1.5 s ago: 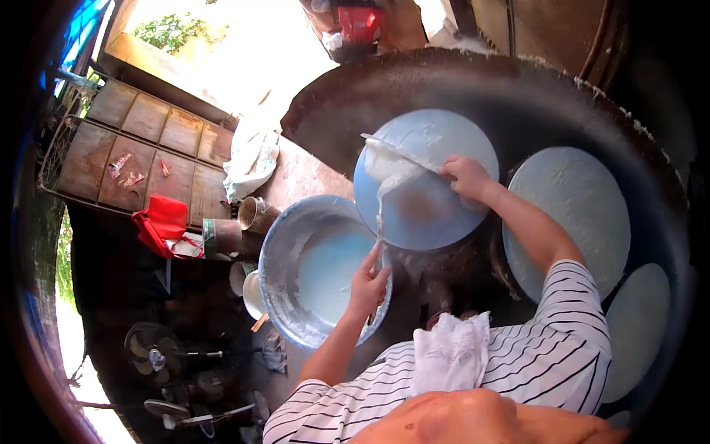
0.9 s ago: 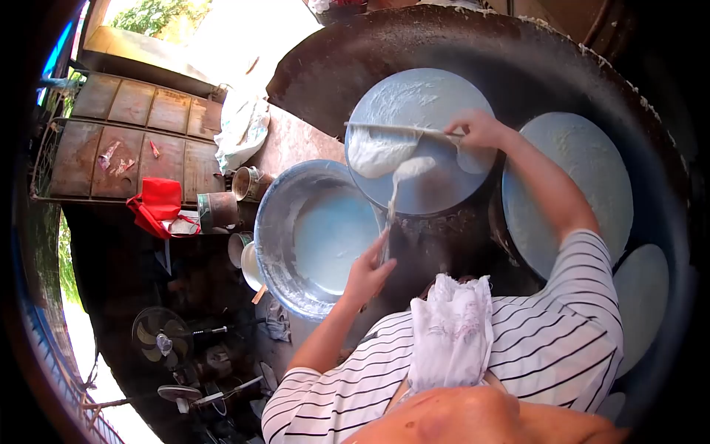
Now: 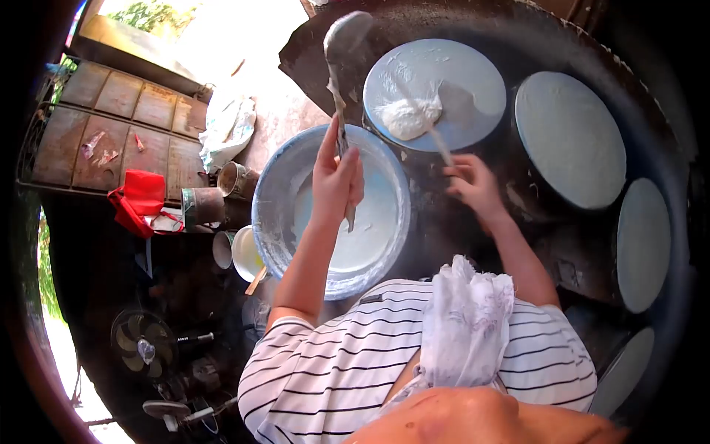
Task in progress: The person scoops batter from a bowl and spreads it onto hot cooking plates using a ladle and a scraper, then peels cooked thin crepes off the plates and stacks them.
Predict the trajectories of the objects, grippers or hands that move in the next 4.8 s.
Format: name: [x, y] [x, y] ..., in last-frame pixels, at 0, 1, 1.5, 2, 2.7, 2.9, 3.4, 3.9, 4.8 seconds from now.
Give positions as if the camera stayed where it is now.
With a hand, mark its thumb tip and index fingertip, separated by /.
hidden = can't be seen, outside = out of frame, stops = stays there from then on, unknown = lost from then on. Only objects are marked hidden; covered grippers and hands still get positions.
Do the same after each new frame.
metal ladle: [339, 111] [315, 158] [442, 101] [457, 70] [433, 125] [426, 120] [337, 206] hidden hidden
long flat scraper: [430, 131] [458, 164] [482, 124] [507, 121] [458, 145] [458, 121] [468, 239] [564, 439] outside
left hand: [354, 150]/[339, 120] [318, 205]/[315, 168] [446, 134]/[436, 104] [447, 84]/[455, 65] [440, 123]/[433, 136] [421, 113]/[414, 132] [335, 196]/[332, 208] [563, 360]/[570, 350] outside
right hand: [454, 180]/[453, 160] [466, 189]/[465, 178] [496, 147]/[495, 134] [516, 166]/[518, 150] [467, 175]/[467, 165] [474, 143]/[477, 129] [476, 284]/[481, 269] outside outside

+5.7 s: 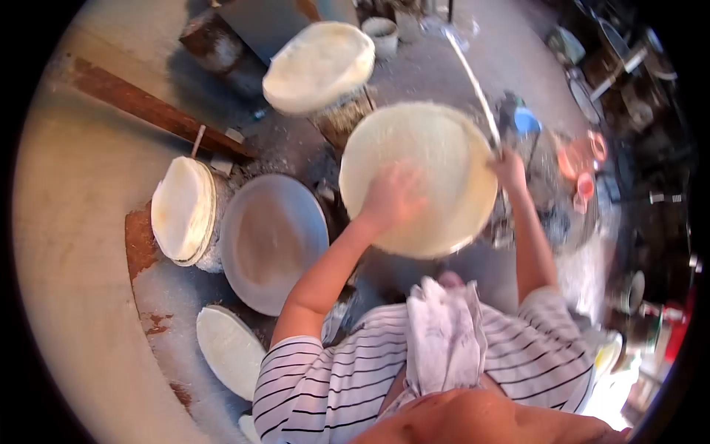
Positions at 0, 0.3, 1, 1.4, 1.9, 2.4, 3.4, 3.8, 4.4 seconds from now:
long flat scraper: [479, 98] [498, 95] [526, 109] [583, 147] [270, 16] [346, 18] [209, 311] [174, 330] [176, 373]
thin round crepe: [419, 180] [423, 180] [436, 213] [448, 246] [252, 128] [314, 67] stops
thin round crepe: hidden hidden [434, 216] [438, 250] [222, 141] [305, 64] hidden hidden hidden
thin round crepe: [233, 352] [233, 352] [233, 352] [233, 352] [233, 352] [233, 352] [233, 352] [229, 361] [220, 377]
left hand: [419, 199]/[416, 165] [387, 116]/[377, 100] [413, 223]/[421, 212] [375, 284]/[374, 268] [165, 137]/[164, 134] [279, 102]/[279, 97] [244, 419]/[241, 417] [232, 413]/[229, 412] [192, 402]/[191, 399]
right hand: [489, 160]/[495, 155] [504, 149]/[516, 156] [507, 175]/[514, 167] [540, 199]/[559, 192] [286, 59]/[300, 52] [356, 53]/[354, 54] [219, 302]/[214, 295] [196, 329]/[196, 322] [194, 372]/[187, 365]

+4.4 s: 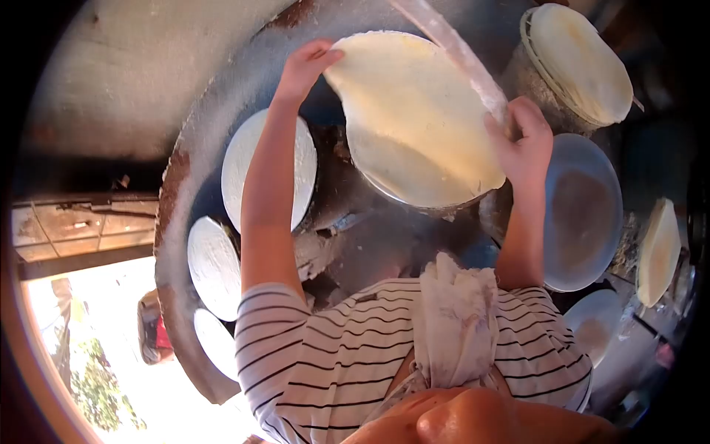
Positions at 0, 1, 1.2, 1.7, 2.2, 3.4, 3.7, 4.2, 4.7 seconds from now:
metal ladle: hidden hidden hidden [290, 393] [305, 387] [294, 412] outside outside outside
long flat scraper: [463, 61] [646, 97] [648, 94] [469, 157] [270, 380] [308, 408] [297, 441] outside outside
thin round crepe: [417, 118] [586, 61] [581, 60] stops
left hand: [340, 55]/[341, 51] [557, 63]/[562, 62] [509, 84]/[516, 78] [344, 358]/[333, 352] [308, 379]/[304, 385] [300, 398]/[305, 404] outside outside outside
right hand: [490, 122]/[506, 113] [625, 116]/[621, 103] [626, 117]/[623, 104] [473, 230]/[455, 219] [290, 372]/[275, 365] [319, 414]/[313, 407] outside/[299, 437] outside outside

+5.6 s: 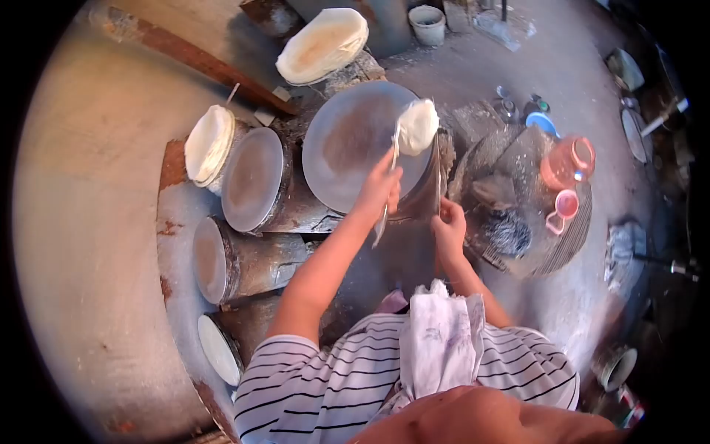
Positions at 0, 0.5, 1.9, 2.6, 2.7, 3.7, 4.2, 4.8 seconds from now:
metal ladle: [395, 161] [330, 134] [280, 178] [329, 198] [333, 200] [305, 226] [196, 276] [204, 282]
long flat scraper: [437, 194] [390, 175] [384, 124] [363, 107] [336, 140] [378, 172] [311, 208] [367, 224]
left hand: [400, 171]/[395, 151] [350, 143]/[351, 123] [301, 185]/[296, 168] [346, 227]/[335, 210] [350, 234]/[338, 216] [322, 239]/[311, 220] [219, 272]/[216, 250] [234, 281]/[227, 256]
right hand: [434, 219]/[440, 200] [389, 203]/[390, 187] [411, 157]/[402, 145] [396, 125]/[385, 122] [380, 148]/[368, 147] [436, 182]/[423, 179] [313, 237]/[319, 229] [374, 260]/[378, 246]

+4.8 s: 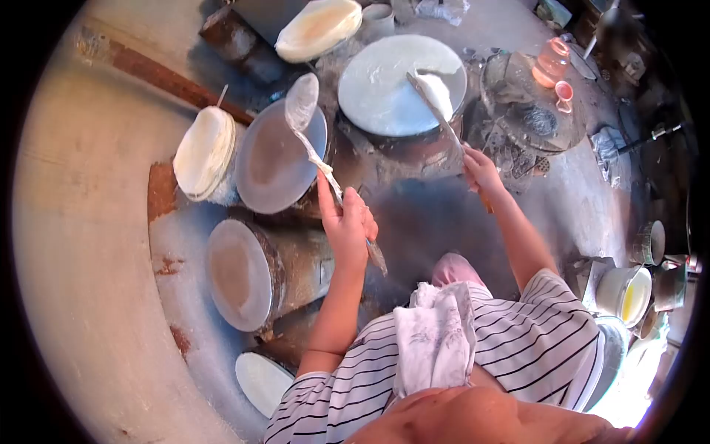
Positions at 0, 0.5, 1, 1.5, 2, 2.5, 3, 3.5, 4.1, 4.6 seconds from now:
metal ladle: [327, 172] [401, 97] [424, 58] [419, 96] [328, 90] [278, 136] [259, 133] [243, 159] [237, 193] [263, 198]
long flat scraper: [446, 128] [470, 99] [459, 76] [449, 119] [427, 100] [320, 131] [300, 113] [264, 132] [272, 122] [267, 132]
left hand: [351, 191]/[323, 170] [417, 111]/[393, 95] [428, 55]/[428, 54] [425, 91]/[424, 101] [320, 87]/[321, 104] [275, 133]/[273, 145] [265, 136]/[259, 127] [250, 165]/[241, 155] [244, 197]/[233, 189] [278, 203]/[260, 201]
right hand: [465, 158]/[460, 148] [501, 124]/[490, 123] [490, 100]/[484, 93] [469, 151]/[465, 146] [466, 128]/[461, 120] [337, 163]/[333, 149] [324, 141]/[319, 132] [294, 149]/[287, 144] [307, 127]/[297, 124] [291, 109]/[285, 111]

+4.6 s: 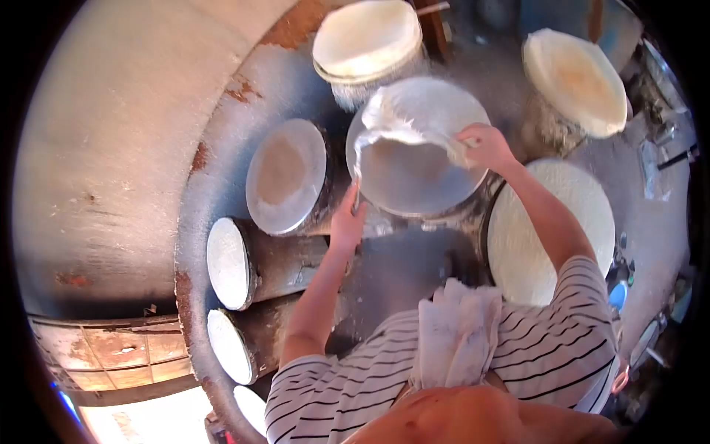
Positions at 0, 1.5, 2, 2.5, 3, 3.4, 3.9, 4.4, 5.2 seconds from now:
metal ladle: [357, 186] [356, 214] [239, 244] [231, 255] [295, 236] [362, 217] [374, 184] [391, 219] outside
long flat scraper: [427, 135] [448, 161] [342, 195] [389, 223] [439, 218] [461, 191] [468, 202] [408, 220] [329, 434]
left hand: [363, 207]/[353, 184] [366, 235]/[353, 214] [243, 257]/[234, 228] [244, 280]/[229, 252] [304, 263]/[292, 228] [369, 244]/[362, 204] [379, 182]/[378, 179] [396, 217]/[387, 231] outside
right hand: [470, 148]/[464, 141] [497, 188]/[486, 178] [344, 206]/[348, 202] [384, 234]/[391, 222] [436, 235]/[439, 222] [472, 221]/[473, 208] [483, 238]/[484, 225] [421, 255]/[423, 240] [331, 422]/[329, 421]

